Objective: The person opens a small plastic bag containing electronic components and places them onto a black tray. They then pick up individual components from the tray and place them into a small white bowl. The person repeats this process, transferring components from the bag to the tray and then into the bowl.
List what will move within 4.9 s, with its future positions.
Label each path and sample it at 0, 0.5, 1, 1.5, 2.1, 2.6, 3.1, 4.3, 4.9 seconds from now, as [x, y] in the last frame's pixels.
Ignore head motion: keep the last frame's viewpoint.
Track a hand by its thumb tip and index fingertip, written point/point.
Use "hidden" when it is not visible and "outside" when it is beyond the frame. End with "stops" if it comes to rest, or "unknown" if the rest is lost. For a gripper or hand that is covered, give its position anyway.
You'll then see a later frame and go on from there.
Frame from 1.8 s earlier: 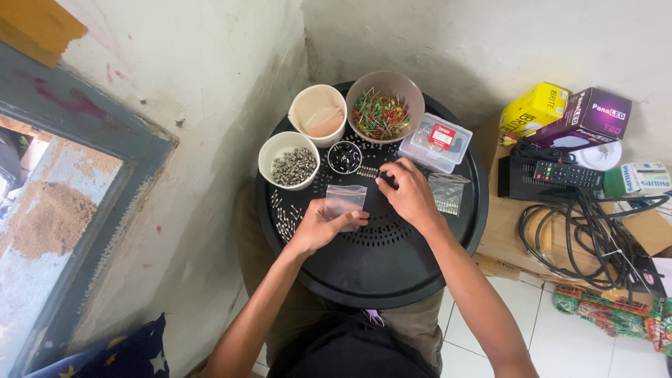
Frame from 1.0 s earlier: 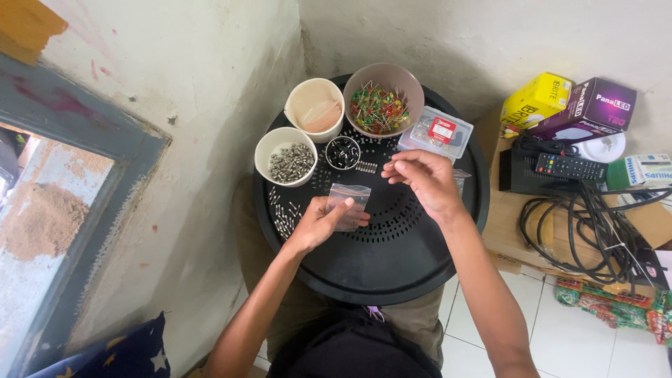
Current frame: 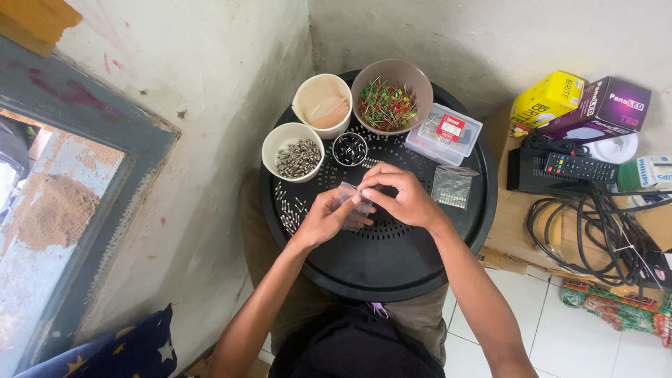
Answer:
small clear zip bag: [353, 204] [357, 203] [360, 196] [359, 187] [357, 191] [351, 196] stops
small glass fuse: hidden hidden hidden hidden hidden [381, 164] [381, 164] [394, 161] [393, 161]
left hand: [361, 198]/[369, 201] [362, 198]/[373, 201] [359, 193]/[371, 204] [364, 204]/[369, 201] [370, 215]/[370, 202] stops
right hand: [364, 191]/[357, 190] [364, 191]/[358, 187] [368, 183]/[363, 181] [371, 182]/[369, 167] [369, 181]/[370, 171] [383, 163]/[380, 158] [382, 171]/[386, 158] [397, 164]/[393, 154] [396, 163]/[390, 154]

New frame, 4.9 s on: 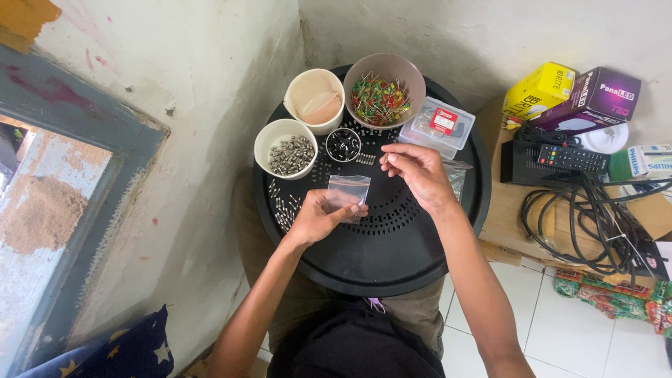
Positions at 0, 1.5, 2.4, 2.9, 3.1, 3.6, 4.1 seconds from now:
small clear zip bag: [346, 195] [350, 204] [342, 203] [345, 204] [346, 196] [353, 180] [355, 180]
small glass fuse: [386, 156] [358, 191] [349, 199] [354, 196] [354, 191] [363, 193] [361, 195]
left hand: [362, 210]/[366, 205] [368, 216]/[371, 208] [355, 198]/[360, 204] [354, 196]/[363, 198] [357, 196]/[364, 197] [355, 203]/[362, 194] [357, 203]/[362, 193]
right hand: [389, 158]/[383, 149] [357, 188]/[358, 185] [353, 207]/[349, 194] [356, 198]/[352, 193] [358, 188]/[354, 185] [364, 184]/[370, 166] [364, 187]/[374, 153]

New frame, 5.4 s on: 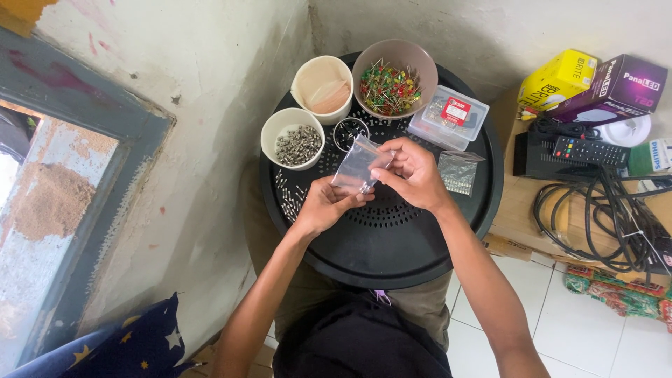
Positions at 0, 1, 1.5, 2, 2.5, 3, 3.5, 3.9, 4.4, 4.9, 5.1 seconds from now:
small clear zip bag: [362, 167] [358, 182] [351, 180] [352, 180] [353, 182] [354, 187] [356, 190] [357, 191] [357, 193] [349, 188] [349, 188]
small glass fuse: hidden [380, 149] [380, 149] [380, 149] [395, 145] [373, 168] [373, 170] [365, 177] [362, 182] stops
left hand: [366, 197]/[367, 182] [374, 200]/[370, 194] [366, 187]/[368, 189] [368, 189]/[370, 192] [368, 191]/[371, 193] [372, 196]/[374, 195] [363, 184]/[370, 197] [368, 188]/[373, 200] [369, 187]/[374, 193] [360, 181]/[364, 188] [360, 181]/[364, 185]
right hand: [372, 174]/[378, 151] [365, 187]/[365, 167] [380, 159]/[387, 142] [379, 157]/[383, 147] [397, 148]/[393, 137] [375, 165]/[369, 162] [374, 167]/[368, 166] [370, 173]/[363, 172] [365, 180]/[361, 180] [359, 186]/[352, 174] [360, 186]/[359, 179]

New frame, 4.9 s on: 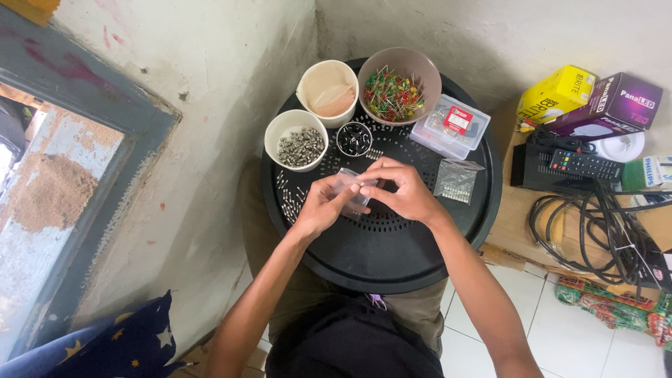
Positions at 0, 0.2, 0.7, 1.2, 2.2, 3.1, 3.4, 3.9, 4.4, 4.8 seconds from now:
small clear zip bag: [352, 192] [351, 192] [356, 184] [361, 178] [362, 174] [361, 179] [359, 187] stops
left hand: [363, 185]/[366, 192] [363, 185]/[367, 190] [371, 197]/[372, 191] [371, 201]/[373, 189] [363, 195]/[372, 188] [367, 197]/[372, 187] [370, 197]/[376, 193] [370, 203]/[375, 198] stops
right hand: [361, 191]/[355, 178] [363, 190]/[362, 184] [372, 175]/[367, 172] [369, 187]/[376, 159] [376, 168]/[381, 148] [373, 173]/[377, 156] [369, 172]/[371, 164] [384, 164]/[388, 148] stops

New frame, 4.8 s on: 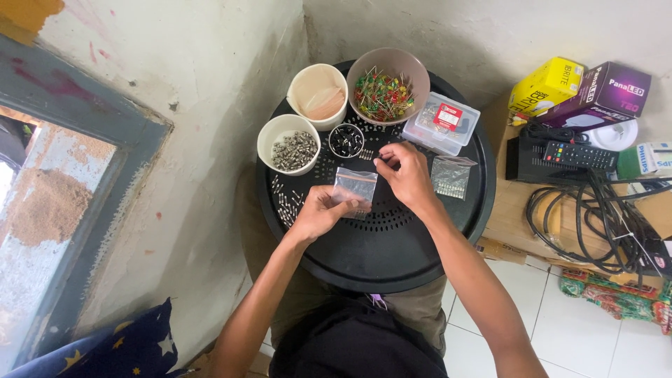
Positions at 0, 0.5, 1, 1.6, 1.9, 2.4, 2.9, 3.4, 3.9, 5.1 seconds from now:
small clear zip bag: [353, 191] [354, 192] [353, 192] [352, 192] [355, 193] [353, 198] [352, 206] [354, 206] [352, 199] [356, 175]
small glass fuse: [378, 158] [386, 156] [388, 156] [387, 159] [369, 171] [360, 183] [356, 194] [358, 193] [358, 192] hidden
left hand: [362, 205]/[368, 199] [361, 206]/[367, 200] [362, 206]/[368, 201] [364, 205]/[368, 202] [364, 207]/[368, 200] [362, 198]/[365, 201] [364, 199]/[365, 204] [366, 198]/[367, 203] [363, 190]/[364, 198] [364, 202]/[367, 187]
right hand: [375, 160]/[381, 152] [387, 160]/[381, 145] [391, 156]/[386, 149] [391, 158]/[385, 149] [371, 170]/[368, 164] [362, 182]/[359, 177] [358, 194]/[354, 190] [359, 196]/[355, 192] [361, 197]/[355, 188] [368, 165]/[366, 164]

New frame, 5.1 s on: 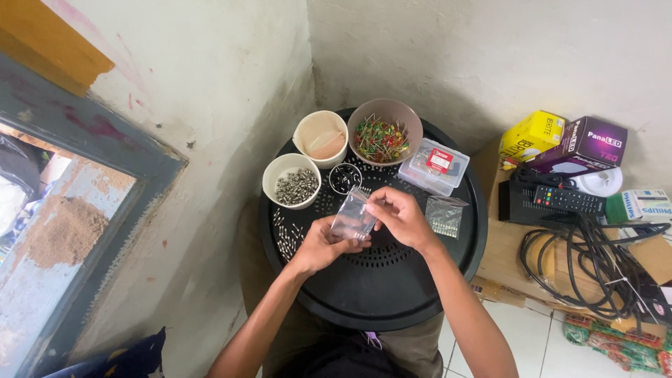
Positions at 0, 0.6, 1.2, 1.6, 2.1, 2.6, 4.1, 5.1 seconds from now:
left hand: [362, 242]/[365, 227] [357, 234]/[365, 225] [354, 226]/[366, 225] [351, 221]/[367, 225] [352, 224]/[364, 226] [353, 223]/[364, 224] [363, 240]/[365, 228] [366, 238]/[364, 230]

